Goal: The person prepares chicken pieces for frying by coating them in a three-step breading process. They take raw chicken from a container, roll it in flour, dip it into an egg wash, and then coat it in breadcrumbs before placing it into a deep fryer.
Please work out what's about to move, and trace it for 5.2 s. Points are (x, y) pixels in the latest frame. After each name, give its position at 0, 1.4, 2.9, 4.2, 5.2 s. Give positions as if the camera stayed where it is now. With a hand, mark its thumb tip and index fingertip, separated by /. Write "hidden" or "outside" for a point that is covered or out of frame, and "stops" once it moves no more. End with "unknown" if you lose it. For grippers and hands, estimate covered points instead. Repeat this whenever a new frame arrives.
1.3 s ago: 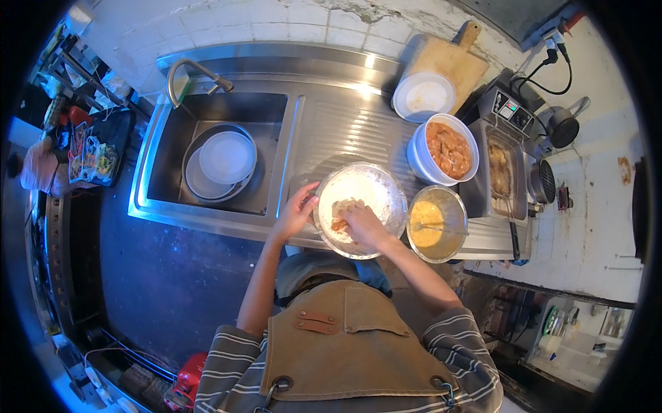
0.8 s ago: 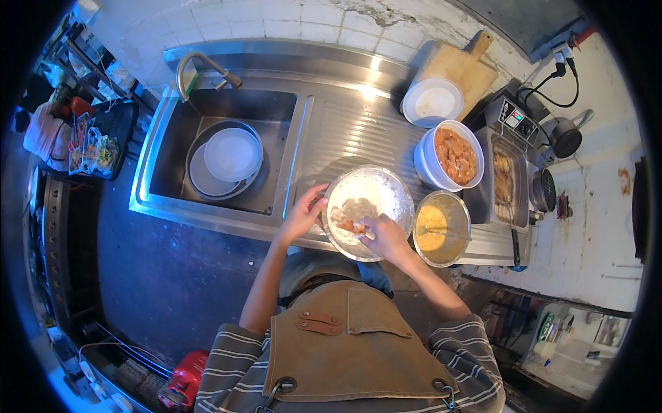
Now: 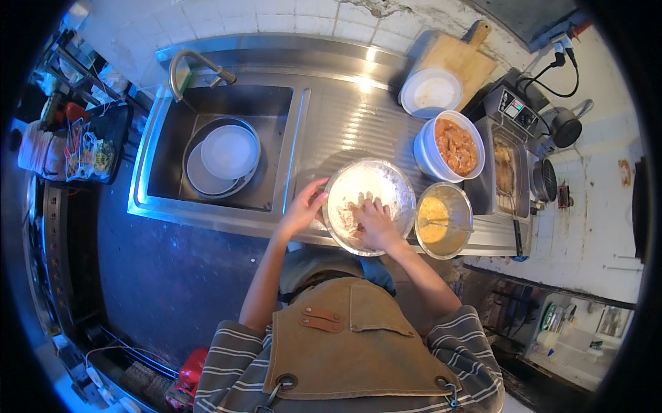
chicken strip: (357, 227) (357, 225) (385, 195) (432, 210) (432, 203)
right hand: (360, 230)/(356, 208) (363, 234)/(353, 217) (400, 204)/(403, 190) (433, 216)/(432, 204) (423, 214)/(430, 205)

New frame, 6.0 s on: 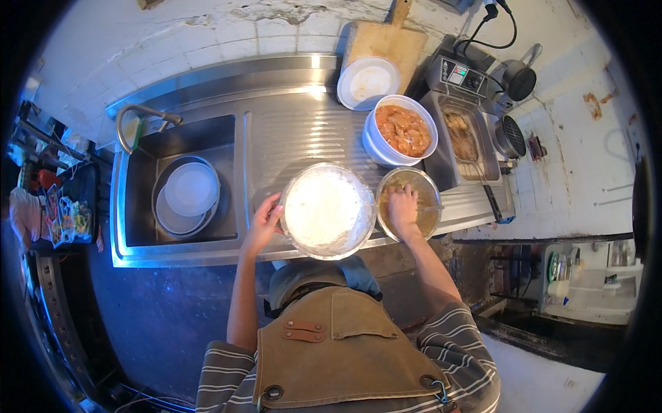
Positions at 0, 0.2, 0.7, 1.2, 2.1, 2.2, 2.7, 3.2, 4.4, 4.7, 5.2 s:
chicken strip: (394, 191) (399, 192) (406, 191) (415, 183) (412, 178) (373, 190) (324, 227) (320, 220) (329, 224) (325, 222) (319, 218)
right hand: (390, 204)/(391, 191) (399, 201)/(399, 188) (419, 191)/(422, 181) (432, 180)/(436, 170) (424, 182)/(426, 170) (388, 191)/(388, 177) (344, 211)/(341, 195) (313, 219)/(311, 202) (339, 229)/(338, 213) (325, 233)/(316, 218) (329, 231)/(314, 217)

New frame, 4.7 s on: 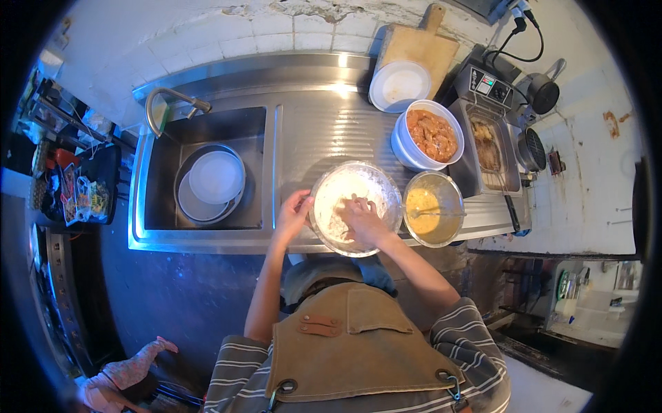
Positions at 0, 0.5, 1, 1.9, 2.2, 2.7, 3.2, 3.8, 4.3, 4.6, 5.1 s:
chicken strip: (350, 219) (345, 215) (352, 224) (353, 207) (341, 211) (339, 207) (348, 205) (375, 193) (498, 148) (496, 143) (486, 154)
left hand: (312, 198)/(312, 192) (311, 199)/(311, 193) (312, 199)/(312, 193) (311, 200)/(311, 192) (308, 199)/(308, 192) (305, 197)/(306, 191) (301, 197)/(303, 190) (303, 196)/(305, 190) (300, 197)/(298, 190) (297, 198)/(295, 191) (294, 199)/(291, 194)
right hand: (348, 230)/(341, 214) (354, 228)/(341, 213) (361, 233)/(363, 215) (354, 222)/(344, 200) (338, 221)/(334, 214) (337, 217)/(331, 210) (346, 214)/(338, 205) (380, 209)/(378, 194) (504, 154)/(504, 141) (499, 143)/(501, 133) (488, 158)/(486, 153)

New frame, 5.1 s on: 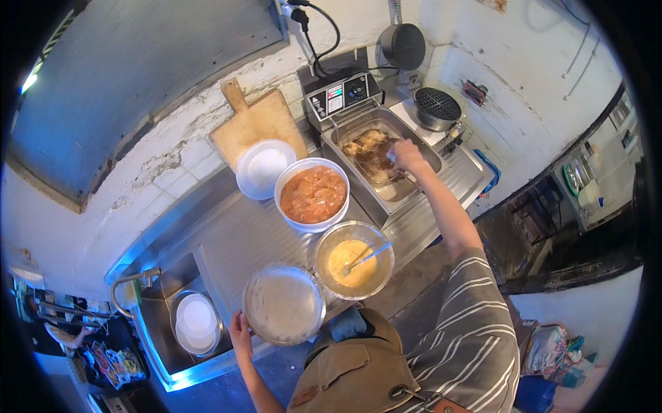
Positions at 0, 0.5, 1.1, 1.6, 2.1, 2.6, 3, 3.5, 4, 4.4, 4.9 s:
chicken strip: hidden hidden hidden hidden hidden hidden (324, 192) (321, 178) (272, 300) (296, 308) (296, 305)
left hand: (243, 315)/(243, 310) (247, 313)/(248, 307) (250, 311)/(250, 305) (251, 310)/(252, 304) (252, 310)/(253, 303) (252, 308)/(253, 301) stops
right hand: (396, 158)/(393, 154) (343, 169)/(334, 162) (311, 199)/(303, 195) (309, 208)/(303, 201) (325, 186)/(317, 174) (328, 204)/(312, 204) (333, 198)/(320, 188) (332, 176)/(319, 163) (288, 300)/(272, 295) (297, 294)/(292, 284) (304, 306)/(291, 304)

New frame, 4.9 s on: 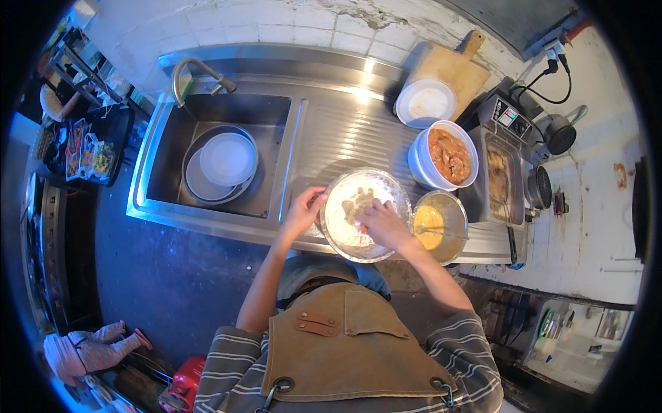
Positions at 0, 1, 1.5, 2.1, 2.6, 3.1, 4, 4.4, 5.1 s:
chicken strip: (361, 224) (354, 230) (368, 225) (358, 222) (430, 218) (438, 218) (434, 220) (429, 215) (425, 217)
right hand: (369, 230)/(357, 219) (359, 239)/(346, 227) (380, 237)/(373, 222) (366, 229)/(367, 215) (445, 224)/(448, 207) (445, 221)/(449, 209) (447, 218)/(451, 208) (427, 224)/(426, 212) (436, 225)/(435, 214)

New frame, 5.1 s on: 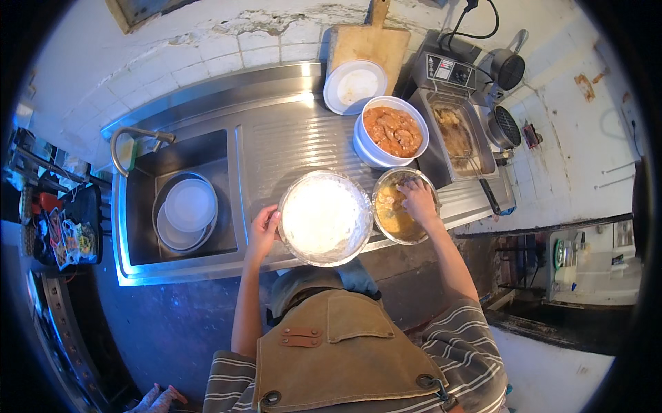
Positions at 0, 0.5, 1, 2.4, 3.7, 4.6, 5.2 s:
chicken strip: (392, 198) (394, 200) (403, 204) (412, 189) (317, 239) (316, 234) (319, 229)
right hand: (406, 202)/(401, 192) (406, 206)/(407, 198) (406, 198)/(409, 192) (434, 184)/(436, 175) (334, 246)/(329, 231) (324, 234)/(310, 214) (327, 234)/(313, 225)

